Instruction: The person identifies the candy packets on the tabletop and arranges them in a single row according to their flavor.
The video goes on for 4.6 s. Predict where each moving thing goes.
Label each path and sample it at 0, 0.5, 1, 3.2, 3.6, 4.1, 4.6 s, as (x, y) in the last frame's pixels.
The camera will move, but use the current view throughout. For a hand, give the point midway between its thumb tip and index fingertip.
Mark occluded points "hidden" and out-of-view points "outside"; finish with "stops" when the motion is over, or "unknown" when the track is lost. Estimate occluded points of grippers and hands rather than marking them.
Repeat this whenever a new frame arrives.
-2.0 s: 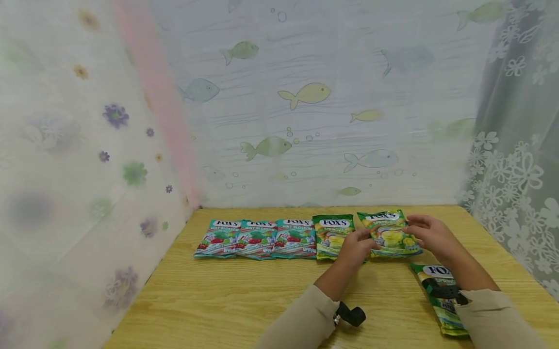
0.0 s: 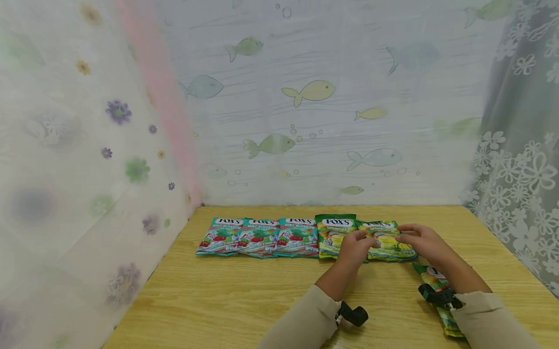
green and yellow Fox's candy packet: (446, 301) (446, 301) (446, 301) (464, 301) (463, 301) (464, 295) (455, 270)
left hand: (372, 236) (372, 236) (371, 236) (444, 313) (445, 310) (448, 302) (438, 277)

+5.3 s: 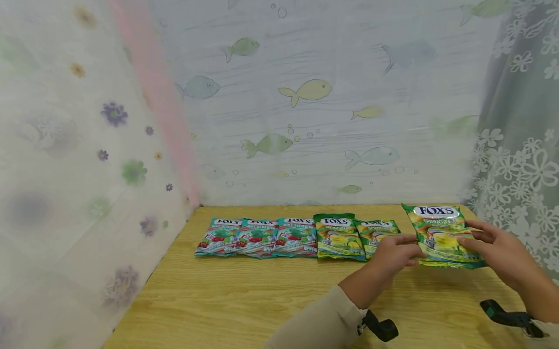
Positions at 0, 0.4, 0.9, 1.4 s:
green and yellow Fox's candy packet: (443, 235) (436, 223) (428, 223) (423, 231)
left hand: (420, 245) (415, 234) (411, 233) (407, 240)
right hand: (458, 226) (453, 213) (446, 216) (442, 224)

